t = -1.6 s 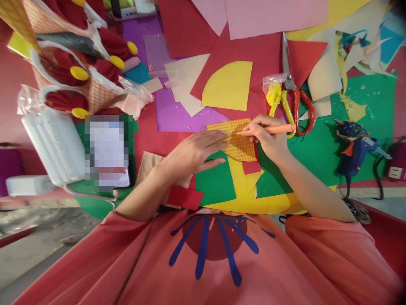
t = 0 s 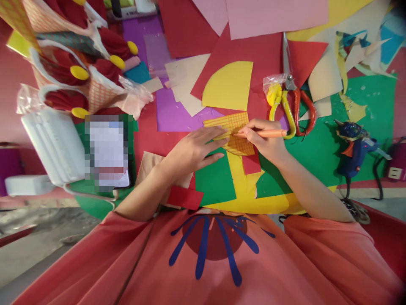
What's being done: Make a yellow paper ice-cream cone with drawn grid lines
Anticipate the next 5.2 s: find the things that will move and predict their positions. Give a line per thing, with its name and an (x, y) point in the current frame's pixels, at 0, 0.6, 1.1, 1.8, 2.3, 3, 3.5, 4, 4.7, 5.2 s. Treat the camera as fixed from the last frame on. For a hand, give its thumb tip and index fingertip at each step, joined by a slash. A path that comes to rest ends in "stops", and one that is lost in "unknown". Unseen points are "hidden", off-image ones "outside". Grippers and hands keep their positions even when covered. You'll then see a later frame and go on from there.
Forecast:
yellow paper sector with grid lines: (233, 132) (231, 126) (231, 126) (231, 126) (231, 126) (232, 126) (243, 147) (242, 148) (243, 148) (241, 141)
orange marker pen: (262, 133) (261, 132) (261, 133) (265, 132) (262, 134) (270, 128) (268, 130) (263, 132) (264, 133) (269, 134)
right hand: (242, 129)/(241, 138) (243, 126)/(240, 133) (241, 128)/(241, 137) (244, 131)/(246, 142) (244, 132)/(246, 142) (257, 116)/(244, 126) (246, 124)/(244, 126) (242, 127)/(242, 134) (240, 130)/(242, 138) (247, 127)/(245, 135)

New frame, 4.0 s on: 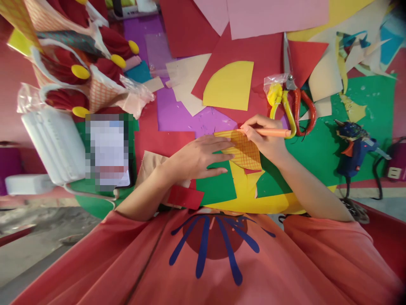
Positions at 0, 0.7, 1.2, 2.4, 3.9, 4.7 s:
yellow paper sector with grid lines: (243, 147) (243, 148) (241, 141) (236, 131) (234, 125) hidden
left hand: (227, 171)/(233, 158) (227, 171)/(233, 158) (225, 164)/(233, 151) (223, 154)/(228, 141) (222, 154)/(229, 141) unknown
right hand: (243, 126)/(242, 133) (241, 129)/(243, 138) (247, 126)/(246, 134) (240, 129)/(240, 135) (243, 130)/(244, 138) (241, 132)/(245, 141)

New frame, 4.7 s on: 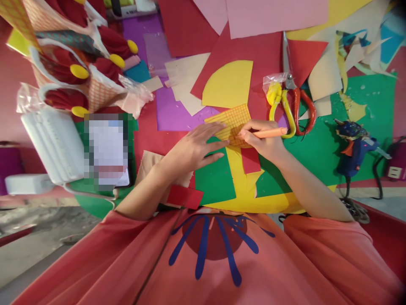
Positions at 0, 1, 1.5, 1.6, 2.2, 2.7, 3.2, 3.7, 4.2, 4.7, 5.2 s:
yellow paper sector with grid lines: hidden (241, 143) (243, 149) (243, 149) (243, 149) (243, 148) (239, 140) (238, 139) (238, 139) (239, 139) (238, 133)
orange marker pen: (263, 134) (274, 129) (265, 133) (265, 133) (264, 132) (274, 133) (262, 132) (263, 132) (259, 132) (260, 133) (263, 133)
right hand: (240, 132)/(244, 141) (258, 122)/(247, 123) (245, 125)/(241, 135) (244, 125)/(241, 134) (244, 124)/(240, 134) (254, 121)/(245, 131) (246, 126)/(240, 122) (245, 126)/(242, 129) (242, 128)/(239, 133) (242, 129)/(240, 134) (246, 127)/(243, 132)

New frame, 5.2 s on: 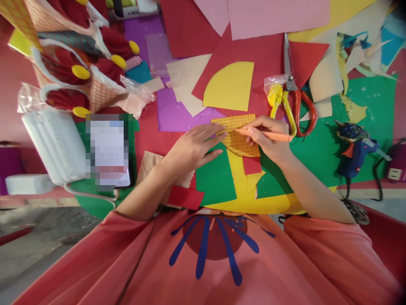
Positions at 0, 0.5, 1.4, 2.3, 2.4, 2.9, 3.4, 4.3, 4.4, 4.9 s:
yellow paper sector with grid lines: (239, 134) (238, 133) (238, 131) (238, 130) (238, 130) (238, 130) (238, 130) (238, 130) (238, 130) (243, 145)
right hand: (247, 128)/(244, 133) (243, 131)/(242, 137) (249, 129)/(247, 139) (243, 132)/(243, 141) (242, 134)/(244, 142) (242, 134)/(244, 142) (243, 134)/(245, 143) (243, 139)/(245, 147) (249, 132)/(248, 141) (248, 124)/(245, 131)

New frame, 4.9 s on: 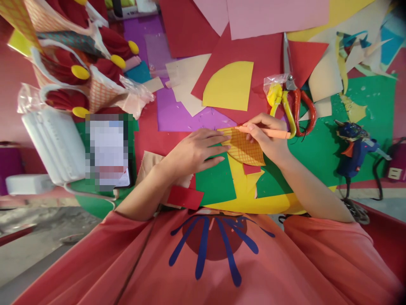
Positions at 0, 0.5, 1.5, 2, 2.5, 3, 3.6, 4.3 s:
yellow paper sector with grid lines: (242, 145) (242, 145) (242, 142) (240, 141) (241, 142) (241, 134) stops
left hand: (224, 158)/(230, 150) (224, 158)/(229, 150) (223, 154)/(229, 145) (223, 154)/(228, 144) (222, 154)/(227, 145) (221, 151)/(228, 140) stops
right hand: (247, 124)/(245, 130) (245, 126)/(246, 135) (250, 122)/(245, 128) (240, 135)/(240, 137) (247, 131)/(248, 135) (242, 132)/(242, 135) (242, 133)/(245, 140) (241, 138)/(246, 146)

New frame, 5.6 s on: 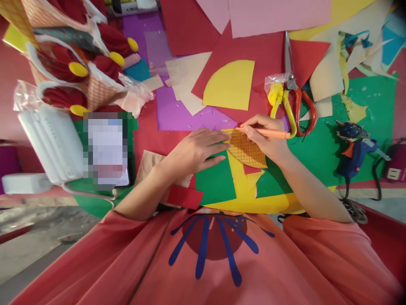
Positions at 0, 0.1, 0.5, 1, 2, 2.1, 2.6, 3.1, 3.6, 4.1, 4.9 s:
yellow paper sector with grid lines: (244, 147) (244, 147) (244, 147) (244, 146) (244, 136) (244, 136) (245, 137) (245, 139) (240, 147) stops
orange marker pen: (263, 132) (263, 132) (263, 133) (269, 134) (265, 137) (265, 137) (268, 133) (269, 130) (259, 130) (259, 128) (253, 133)
left hand: (225, 157)/(230, 147) (225, 157)/(230, 147) (225, 156)/(229, 147) (225, 156)/(230, 146) (223, 152)/(229, 142) (223, 152)/(229, 142) (224, 152)/(230, 142) (219, 152)/(225, 143) (219, 152)/(224, 141) (218, 154)/(222, 143) (216, 154)/(219, 144)
right hand: (243, 127)/(241, 132) (244, 128)/(242, 134) (243, 127)/(242, 133) (246, 131)/(246, 140) (240, 135)/(246, 144) (240, 137)/(247, 145) (243, 135)/(247, 142) (246, 128)/(244, 126) (254, 127)/(248, 125) (253, 127)/(250, 127) (248, 132)/(244, 132)

